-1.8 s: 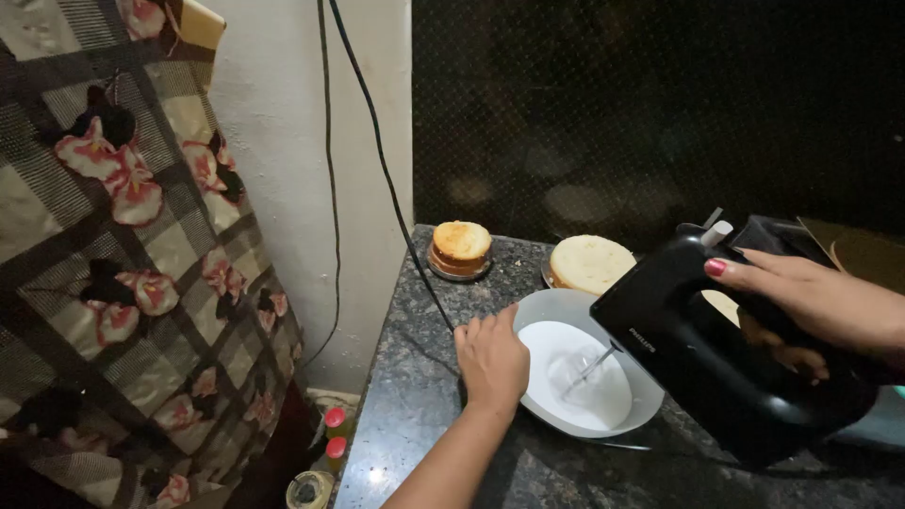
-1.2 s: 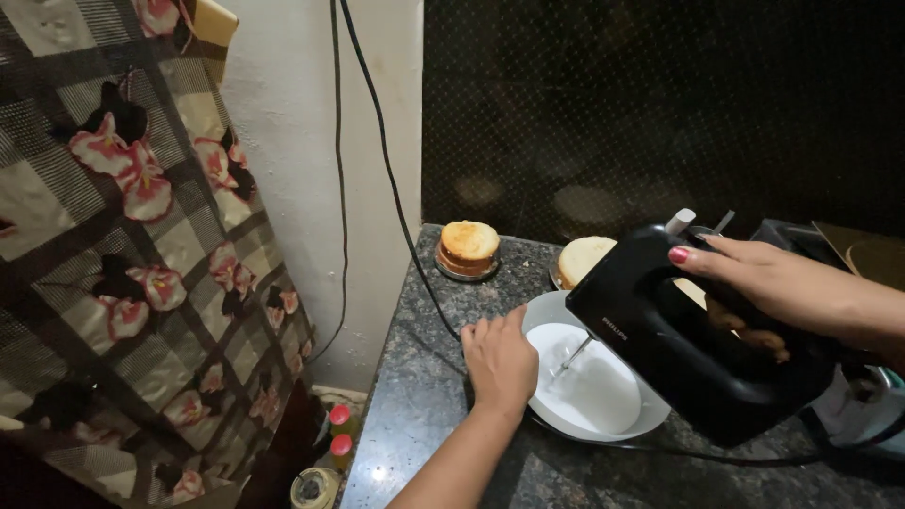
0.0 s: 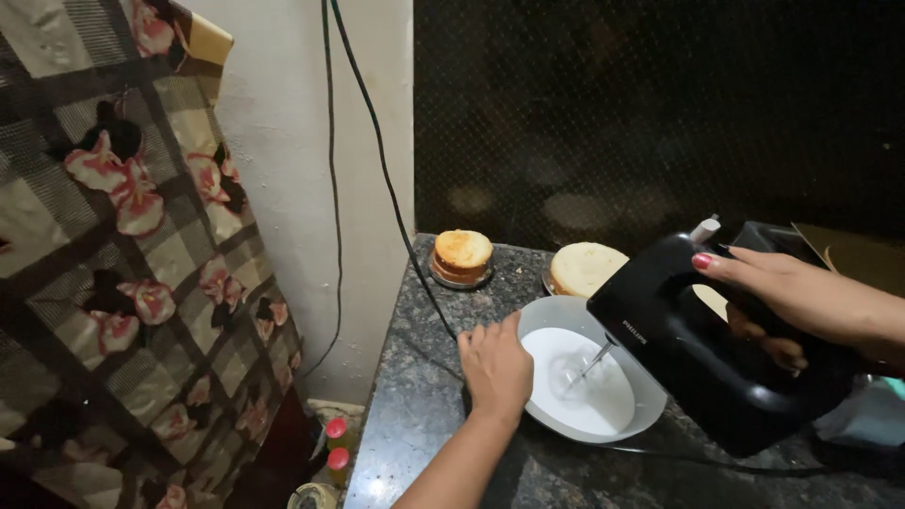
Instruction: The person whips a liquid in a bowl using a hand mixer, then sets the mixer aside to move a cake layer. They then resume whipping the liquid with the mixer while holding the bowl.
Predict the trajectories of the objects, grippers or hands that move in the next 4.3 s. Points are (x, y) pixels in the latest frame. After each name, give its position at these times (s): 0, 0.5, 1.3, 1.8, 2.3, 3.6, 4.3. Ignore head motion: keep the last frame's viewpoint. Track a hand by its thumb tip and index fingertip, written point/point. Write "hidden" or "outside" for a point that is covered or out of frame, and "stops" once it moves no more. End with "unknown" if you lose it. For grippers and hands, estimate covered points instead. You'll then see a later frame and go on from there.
black electric hand mixer: (715, 342) (675, 332) (722, 359) (692, 342) (696, 344) (689, 339) (723, 355)
right hand: (698, 261)/(708, 261) (660, 253)/(683, 256) (709, 277)/(722, 302) (672, 263)/(675, 265) (675, 265)/(679, 267) (666, 262)/(665, 261) (695, 278)/(691, 273)

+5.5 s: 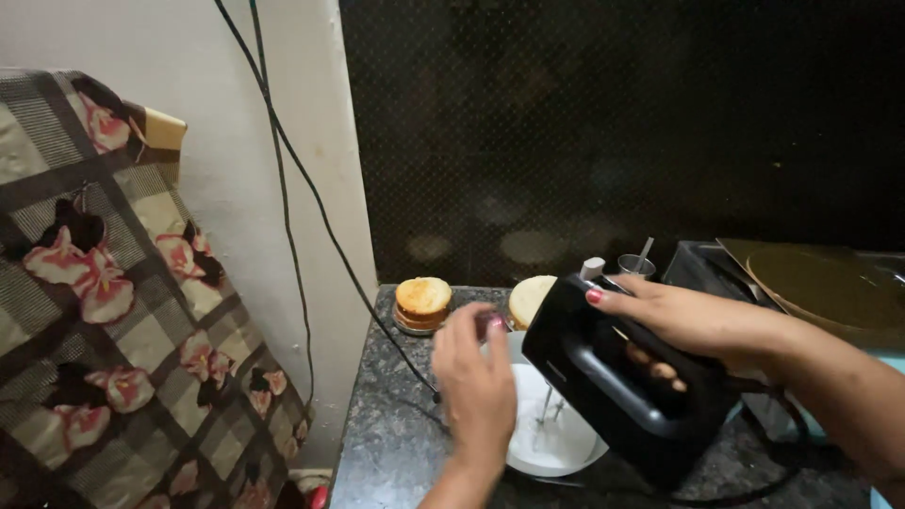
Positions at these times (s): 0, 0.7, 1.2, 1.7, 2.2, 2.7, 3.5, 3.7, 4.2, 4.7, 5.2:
black electric hand mixer: (622, 375) (605, 363) (582, 380) (583, 385) (596, 393) (600, 372) (613, 396) (579, 399) (619, 394) (594, 374) (571, 368)
left hand: (496, 322)/(489, 314) (645, 361)/(580, 283) (580, 364)/(592, 304) (570, 368)/(588, 312) (583, 384)/(600, 327) (591, 347)/(600, 300) (603, 379)/(615, 356) (565, 388)/(581, 323) (612, 389)/(620, 373) (586, 349)/(600, 319) (557, 344)/(574, 293)
right hand: (588, 292)/(588, 294) (616, 259)/(586, 289) (656, 326)/(646, 334) (648, 449)/(639, 409) (643, 454)/(641, 413) (666, 449)/(650, 416) (652, 437)/(651, 426) (653, 438)/(651, 425) (648, 437)/(651, 425) (647, 439)/(652, 422) (650, 439)/(654, 432)

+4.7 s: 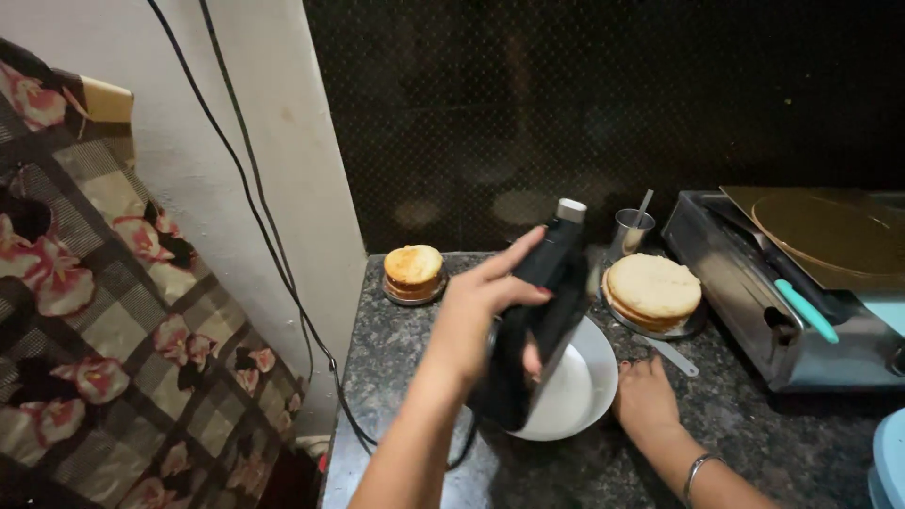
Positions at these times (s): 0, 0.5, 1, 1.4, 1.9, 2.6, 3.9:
black electric hand mixer: (537, 322) (513, 318) (536, 346) (556, 323) (596, 322) (596, 316) (611, 307)
translucent plastic mixing bowl: (556, 376) (556, 376) (556, 376) (556, 376) (556, 376) (513, 361) (513, 360)
left hand: (527, 297)/(546, 265) (494, 293)/(518, 239) (541, 320)/(542, 251) (593, 296)/(535, 239) (456, 274)/(456, 267) (455, 310)/(462, 299) (455, 315)/(464, 299)
right hand: (622, 385)/(628, 369) (625, 385)/(630, 378) (666, 344)/(652, 330) (603, 229)/(589, 299) (539, 245)/(569, 276) (545, 265)/(573, 262) (563, 252)/(593, 256)

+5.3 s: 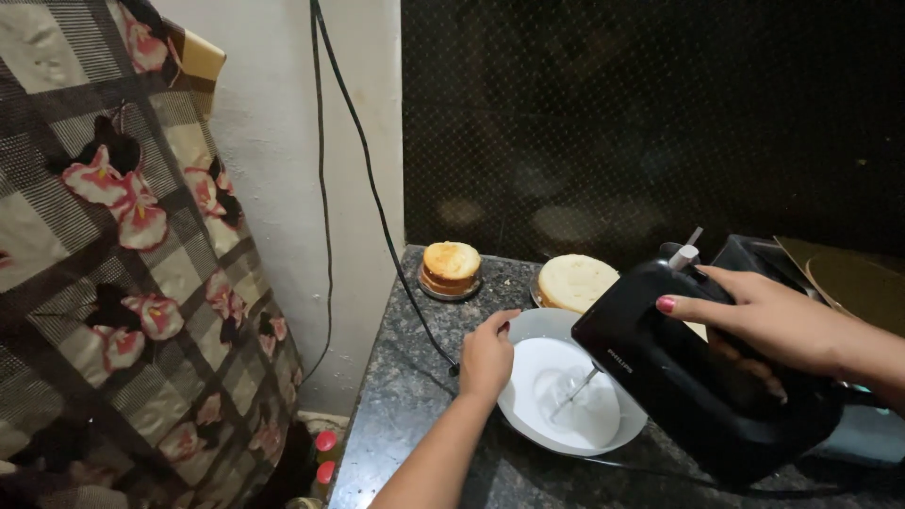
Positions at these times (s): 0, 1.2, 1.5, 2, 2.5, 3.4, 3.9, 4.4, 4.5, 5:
black electric hand mixer: (700, 370) (680, 360) (705, 375) (680, 357) (667, 356) (677, 358) (673, 361) (719, 382) (711, 379) (671, 357)
right hand: (660, 306)/(664, 293) (638, 300)/(648, 276) (668, 310)/(683, 301) (639, 296)/(661, 285) (627, 299)/(633, 277) (644, 299)/(656, 282) (640, 305)/(648, 282) (686, 322)/(702, 306) (679, 318)/(695, 298) (640, 302)/(652, 275)

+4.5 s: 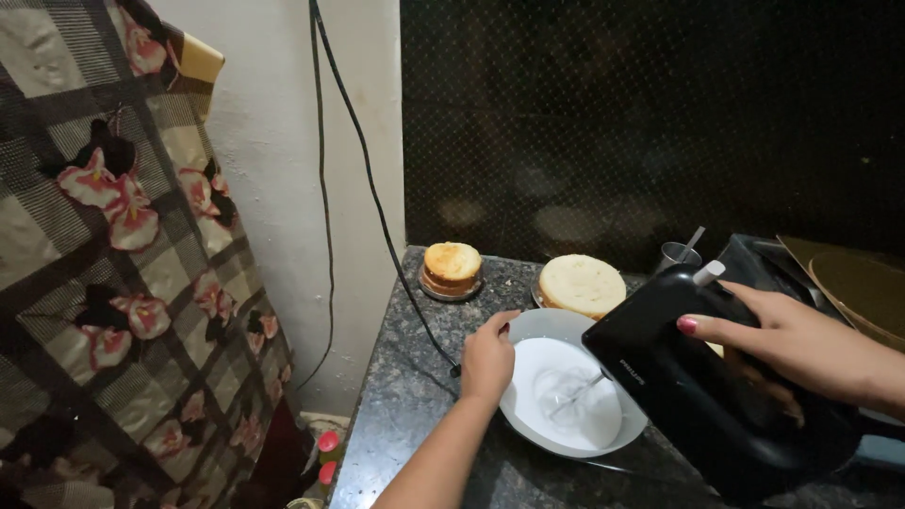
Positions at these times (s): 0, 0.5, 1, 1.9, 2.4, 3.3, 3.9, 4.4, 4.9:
black electric hand mixer: (715, 385) (675, 362) (696, 378) (678, 354) (687, 359) (655, 331) (685, 360) (701, 349) (675, 337)
right hand: (683, 323)/(699, 302) (644, 306)/(655, 278) (660, 319)/(673, 301) (644, 298)/(667, 273) (649, 301)/(668, 280) (612, 272)/(640, 283) (640, 303)/(658, 267) (668, 284)/(695, 286) (634, 274)/(663, 283)

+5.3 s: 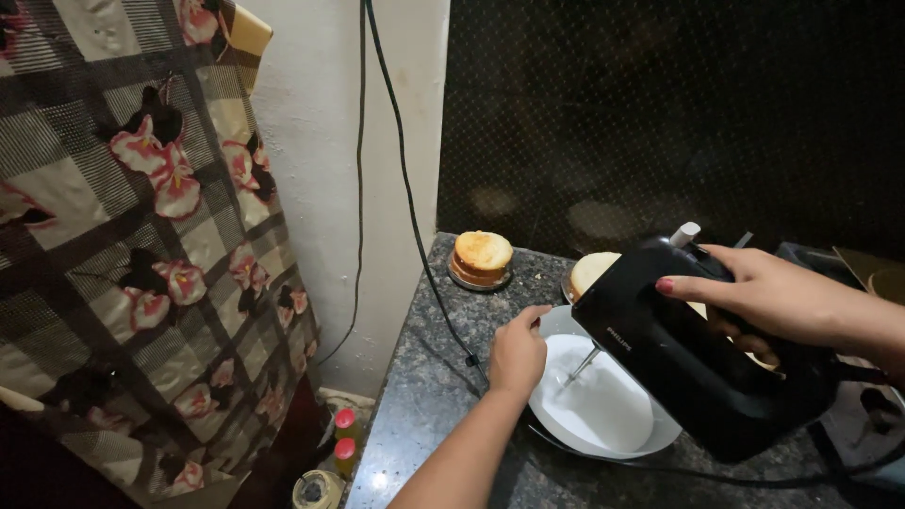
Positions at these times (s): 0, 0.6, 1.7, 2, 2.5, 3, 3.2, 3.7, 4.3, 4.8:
black electric hand mixer: (703, 345) (738, 370) (718, 345) (704, 344) (741, 365) (757, 375) (743, 369) (720, 355) (720, 360) (745, 373)
right hand: (662, 284)/(683, 288) (696, 308)/(715, 272) (680, 279)/(705, 288) (667, 284)/(688, 282) (700, 300)/(722, 293) (717, 309)/(738, 308) (701, 303)/(717, 290) (679, 295)/(700, 282) (682, 301)/(698, 267) (701, 310)/(721, 297)

